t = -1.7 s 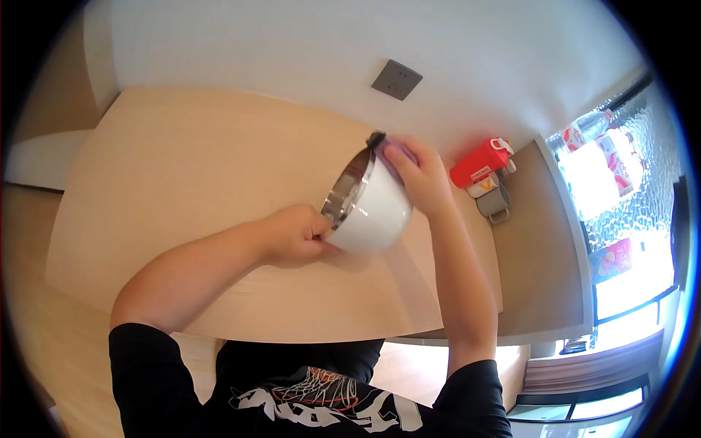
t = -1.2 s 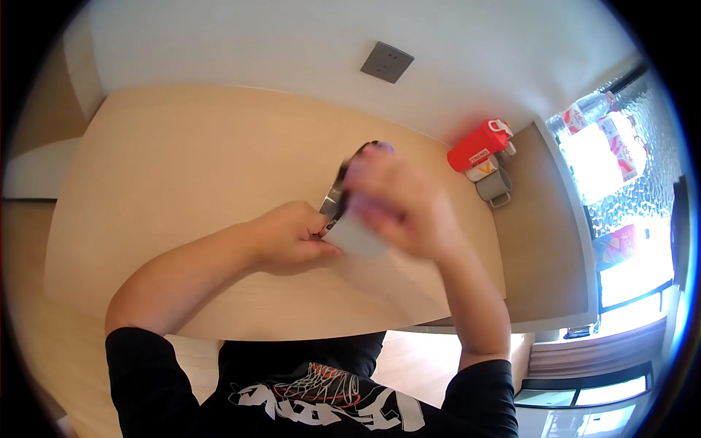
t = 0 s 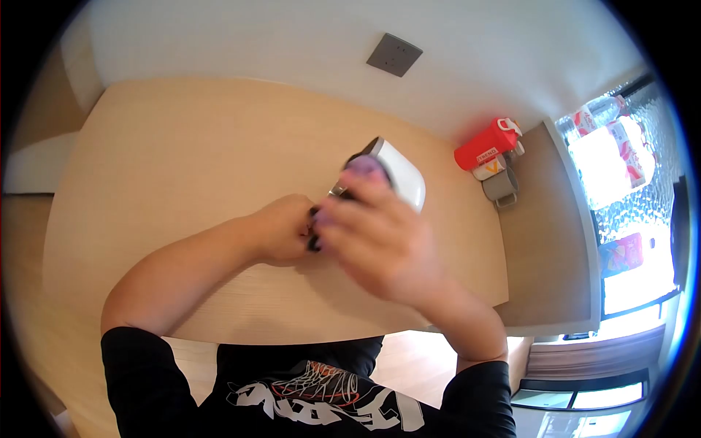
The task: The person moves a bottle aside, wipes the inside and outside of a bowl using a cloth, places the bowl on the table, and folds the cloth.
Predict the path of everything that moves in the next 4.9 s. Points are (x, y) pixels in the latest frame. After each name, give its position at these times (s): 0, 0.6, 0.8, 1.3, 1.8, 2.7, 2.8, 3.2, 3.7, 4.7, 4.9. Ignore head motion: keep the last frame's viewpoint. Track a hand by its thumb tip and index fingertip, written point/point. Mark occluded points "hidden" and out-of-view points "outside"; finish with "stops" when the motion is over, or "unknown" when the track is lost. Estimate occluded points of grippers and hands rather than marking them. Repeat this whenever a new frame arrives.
white bowl with steel interior and handle: (392, 181) (394, 176) (356, 216) (385, 211) (417, 193) (406, 206) (408, 203) (399, 213) (422, 186) (419, 196) (379, 207)
purple and gray cloth: (356, 186) (363, 187) (365, 180) (407, 168) (443, 128) (441, 155) (442, 154) (423, 181) (415, 177) (385, 197) (403, 194)
left hand: (325, 244)/(329, 237) (334, 251)/(337, 244) (336, 244)/(343, 234) (366, 236)/(379, 212) (401, 220)/(399, 190) (385, 245)/(393, 225) (381, 243)/(391, 222) (390, 254)/(399, 203) (399, 236)/(387, 180) (404, 244)/(401, 182) (395, 234)/(392, 178)
right hand: (346, 240)/(334, 228) (349, 237)/(340, 221) (361, 202)/(358, 179) (400, 187)/(401, 162) (436, 125)/(428, 120) (429, 162)/(429, 149) (431, 159)/(431, 148) (417, 184)/(420, 169) (402, 207)/(401, 195) (376, 194)/(379, 193) (389, 184)/(394, 179)

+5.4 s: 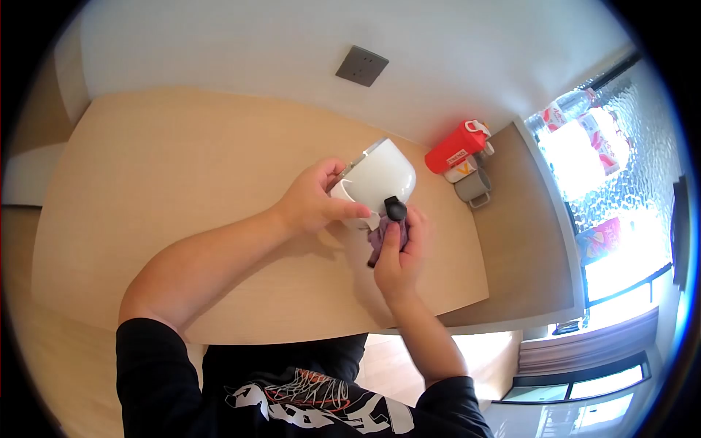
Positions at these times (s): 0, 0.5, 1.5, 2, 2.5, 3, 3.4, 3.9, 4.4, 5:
white bowl with steel interior and handle: (376, 181) (375, 177) (351, 145) (360, 159) (360, 165) (363, 217) (362, 230) (363, 206) (356, 162) (359, 148)
purple and gray cloth: (387, 230) (409, 260) (385, 253) (381, 213) (363, 225) (354, 260) (369, 277) (383, 258) (362, 247) (351, 253)
left hand: (366, 210)/(356, 182) (363, 215)/(352, 182) (347, 160)/(329, 149) (357, 158)/(347, 160) (371, 157)/(362, 162) (386, 220)/(373, 208) (393, 242)/(373, 213) (352, 153)/(327, 132) (333, 125)/(340, 137) (354, 190)/(327, 108)
right hand: (392, 225)/(396, 210) (436, 249)/(420, 241) (405, 242)/(401, 235) (394, 218)/(388, 169) (385, 218)/(407, 188) (387, 265)/(381, 244) (400, 259)/(391, 246) (410, 226)/(408, 213) (384, 215)/(378, 205) (390, 205)/(371, 196)

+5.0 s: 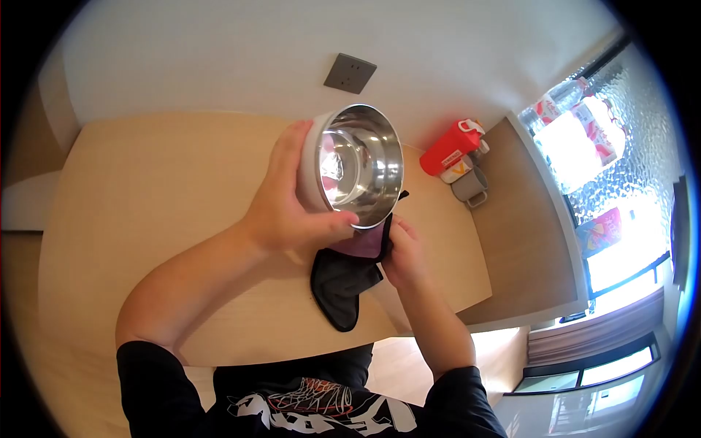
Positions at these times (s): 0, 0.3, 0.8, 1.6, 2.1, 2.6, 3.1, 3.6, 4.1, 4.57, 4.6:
white bowl with steel interior and handle: (350, 166) (348, 168) (329, 161) (337, 184) (336, 174) (335, 176) (339, 178) (338, 191) stops
purple and gray cloth: (350, 268) (358, 263) (343, 263) (343, 267) (345, 266) (345, 265) (363, 271) (365, 254) stops
left hand: (348, 211)/(314, 126) (320, 168)/(315, 144) (311, 172)/(299, 131) (291, 158)/(315, 163) (315, 193)/(306, 148) (292, 171)/(302, 154) (307, 220)/(290, 138) (311, 211)/(303, 151) (303, 182)/(317, 169) (293, 167)/(316, 173) (292, 166)/(315, 172)
right hand: (386, 218)/(366, 209) (395, 228)/(379, 217) (363, 220)/(354, 221) (360, 245)/(362, 229) (374, 229)/(363, 220) (363, 241)/(356, 223) (367, 254)/(363, 242) (384, 239)/(380, 219) (381, 237)/(378, 219) (379, 244)/(379, 216) (376, 244)/(378, 213)

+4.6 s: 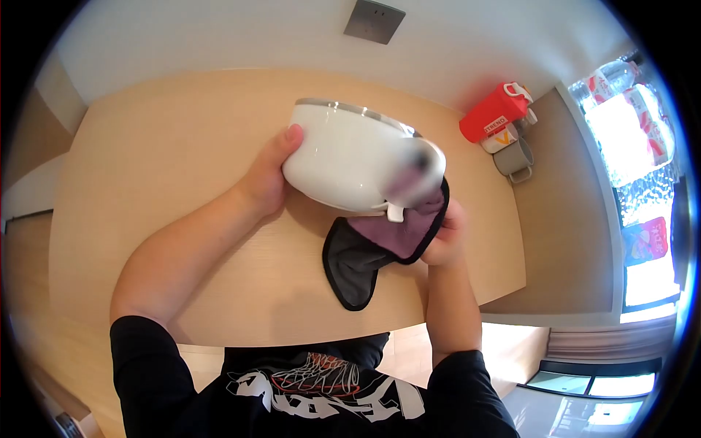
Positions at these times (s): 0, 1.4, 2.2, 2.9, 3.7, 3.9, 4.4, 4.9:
white bowl with steel interior and handle: (356, 157) (368, 146) (311, 166) (316, 142) (311, 147) (310, 149) (310, 155) (311, 161)
purple and gray cloth: (380, 239) (415, 206) (335, 137) (302, 131) (293, 143) (324, 129) (304, 142) (333, 156)
left hand: (292, 120)/(328, 128) (359, 217)/(327, 198) (315, 179)/(303, 200) (308, 196)/(302, 194) (307, 172)/(321, 148) (302, 176)/(309, 167) (307, 183)/(316, 171) (299, 208)/(307, 193)
right hand: (396, 221)/(400, 182) (398, 185)/(442, 140) (324, 93)/(321, 89) (314, 136)/(286, 94) (299, 120)/(301, 72) (308, 78)/(323, 53) (302, 103)/(303, 72) (344, 100)/(342, 82)

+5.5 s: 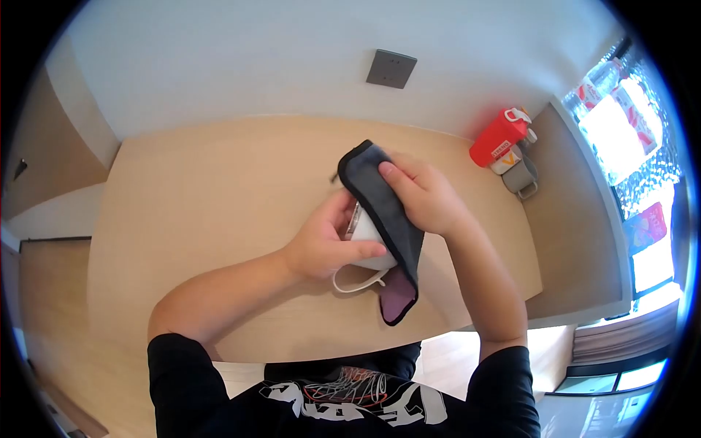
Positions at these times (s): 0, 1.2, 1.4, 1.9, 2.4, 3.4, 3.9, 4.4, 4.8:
white bowl with steel interior and handle: (370, 232) (366, 226) (375, 195) (361, 228) (372, 214) (374, 176) (373, 204) (369, 221) (365, 222)
purple and gray cloth: (389, 219) (371, 187) (366, 190) (370, 201) (384, 189) (392, 217) (482, 202) (354, 195) (351, 199)
left hand: (381, 244)/(381, 193) (379, 259)/(383, 200) (375, 257)/(381, 197) (380, 247)/(374, 202) (387, 259)/(379, 210) (329, 184)/(352, 176) (314, 168)/(330, 174) (337, 203)/(336, 187) (348, 231)/(350, 209)
right hand: (385, 167)/(370, 164) (370, 203)/(359, 173) (377, 223)/(357, 193) (383, 184)/(371, 154) (379, 132)/(379, 133) (393, 205)/(388, 175) (518, 181)/(503, 168) (381, 202)/(374, 175) (355, 200)/(355, 169)

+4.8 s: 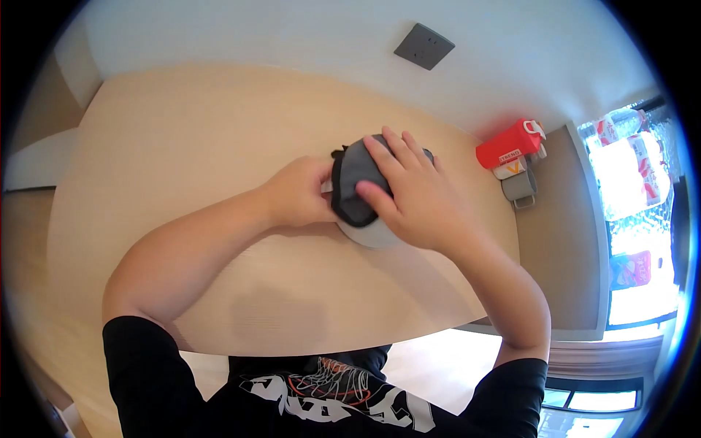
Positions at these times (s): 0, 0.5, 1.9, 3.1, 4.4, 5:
white bowl with steel interior and handle: (378, 208) (380, 181) (393, 185) (395, 177) (385, 187) (390, 176)
purple and gray cloth: (367, 178) (388, 179) (430, 188) (378, 234) (380, 214) (382, 229)
left hand: (357, 215)/(362, 189) (369, 219)/(363, 195) (371, 221)/(362, 206) (370, 218)/(360, 203) (363, 224)/(351, 212) (368, 229)/(359, 214)
right hand: (372, 180)/(377, 145) (377, 221)/(363, 188) (438, 173)/(432, 165) (394, 236)/(398, 201) (407, 142)/(410, 146) (391, 227)/(392, 191)

